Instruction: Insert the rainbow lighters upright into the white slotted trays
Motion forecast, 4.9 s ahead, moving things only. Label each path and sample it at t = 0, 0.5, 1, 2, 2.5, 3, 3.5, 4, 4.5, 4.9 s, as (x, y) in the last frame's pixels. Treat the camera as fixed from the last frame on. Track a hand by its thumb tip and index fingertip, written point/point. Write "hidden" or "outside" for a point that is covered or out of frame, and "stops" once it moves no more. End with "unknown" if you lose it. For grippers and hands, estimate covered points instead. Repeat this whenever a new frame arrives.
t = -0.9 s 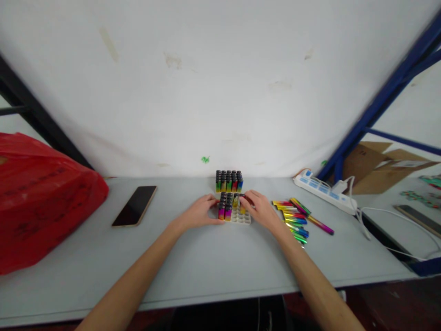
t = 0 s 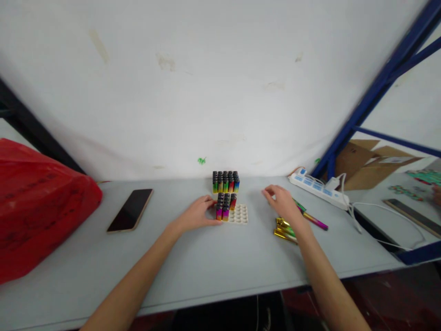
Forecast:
purple and gold lighter: (293, 204) (293, 203) (290, 193) (247, 196) (245, 199) (239, 207) (233, 207) stops
green and gold lighter: (300, 206) (300, 206) (300, 206) (300, 206) (300, 206) (300, 206) (300, 206) (300, 206) (275, 190) (244, 192)
right hand: (264, 192)/(265, 194) (290, 203)/(292, 203) (287, 194)/(288, 196) (238, 190)/(245, 204) (237, 194)/(243, 205) (234, 202)/(241, 210) (231, 210)/(237, 214) (288, 202)/(290, 201) (275, 185)/(279, 191) (250, 181)/(247, 185)

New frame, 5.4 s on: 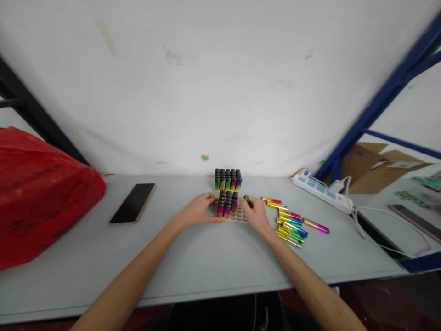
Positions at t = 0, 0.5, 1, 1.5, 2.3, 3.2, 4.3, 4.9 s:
green and gold lighter: (248, 201) (247, 198) (240, 207) (234, 208) (234, 208) (234, 208) (234, 208) hidden
red and gold lighter: (272, 200) (272, 200) (272, 200) (272, 200) (273, 200) (249, 192) (243, 203) (234, 211)
right hand: (239, 197)/(246, 209) (240, 196)/(242, 205) (235, 203)/(243, 212) (231, 210)/(239, 214) (273, 200)/(274, 200) (245, 188)/(245, 196) (240, 201)/(244, 208) (232, 214)/(240, 218)

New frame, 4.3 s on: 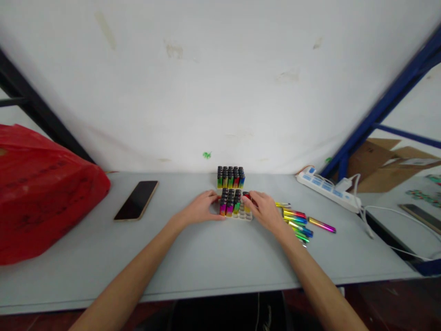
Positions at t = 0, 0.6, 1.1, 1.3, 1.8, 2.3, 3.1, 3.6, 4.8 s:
red and gold lighter: (246, 201) (237, 209) stops
silver and gold lighter: (283, 204) (283, 204) (281, 204) (277, 197) (254, 190) (252, 193) (252, 190) (246, 195) (243, 197)
right hand: (242, 198)/(247, 206) (235, 212)/(243, 216) (277, 206)/(275, 204) (273, 199)/(273, 198) (250, 186)/(252, 189) (248, 190)/(251, 202) (248, 190)/(251, 200) (245, 197)/(249, 203) (293, 209)/(294, 211)

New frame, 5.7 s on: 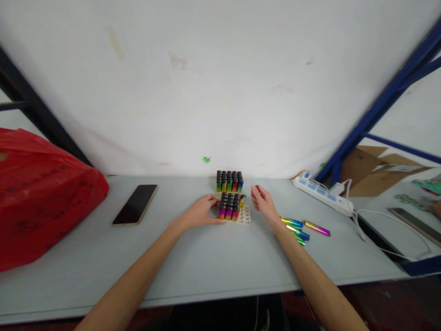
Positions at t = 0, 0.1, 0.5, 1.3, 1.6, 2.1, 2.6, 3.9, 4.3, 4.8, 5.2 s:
red and gold lighter: (256, 191) (256, 192) (258, 194) (246, 203) (243, 204) (242, 203) (242, 203) (242, 203) (242, 203) (242, 203) hidden
blue and gold lighter: (292, 222) (292, 222) (292, 222) (292, 222) (292, 222) (291, 221) (284, 196) (255, 203) (255, 201) (248, 207) (243, 207)

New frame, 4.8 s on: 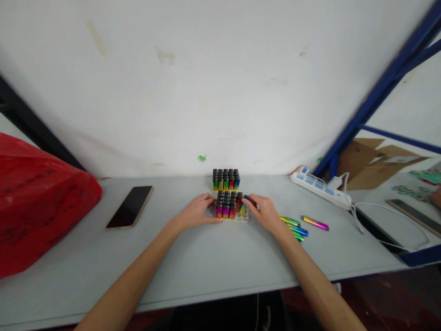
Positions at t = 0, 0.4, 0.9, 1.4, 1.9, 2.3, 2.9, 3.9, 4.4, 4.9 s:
green and gold lighter: (289, 221) (289, 221) (289, 221) (262, 204) (269, 201) (260, 183) (255, 193) (250, 206) (241, 210) (240, 210)
purple and gold lighter: (315, 222) (315, 222) (315, 222) (315, 222) (315, 222) (315, 222) (315, 222) (315, 222) (315, 222) (269, 198)
silver and gold lighter: (290, 240) (290, 240) (290, 240) (262, 215) (261, 224) stops
right hand: (242, 200)/(251, 210) (238, 206)/(244, 210) (289, 226)/(292, 209) (263, 212)/(260, 203) (264, 199)/(260, 198) (255, 181)/(254, 179) (249, 189)/(250, 200) (244, 201)/(255, 211) (238, 211)/(246, 215) (260, 197)/(260, 198)

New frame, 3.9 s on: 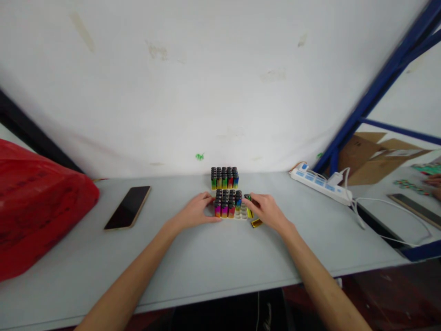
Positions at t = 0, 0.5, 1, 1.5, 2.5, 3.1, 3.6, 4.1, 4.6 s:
green and gold lighter: (249, 204) (240, 208) (239, 208) (239, 208) (239, 208) (239, 208) (239, 208) hidden hidden
purple and gold lighter: (315, 220) (315, 220) (267, 196) (263, 194) (257, 192) (257, 198) (251, 196) (239, 211) (235, 214)
right hand: (242, 199)/(254, 209) (237, 209)/(245, 214) (259, 194)/(259, 195) (261, 194)/(261, 195) (249, 189)/(254, 200) (255, 188)/(259, 204) (246, 195)/(248, 200) (237, 211)/(244, 213) (260, 189)/(256, 199)

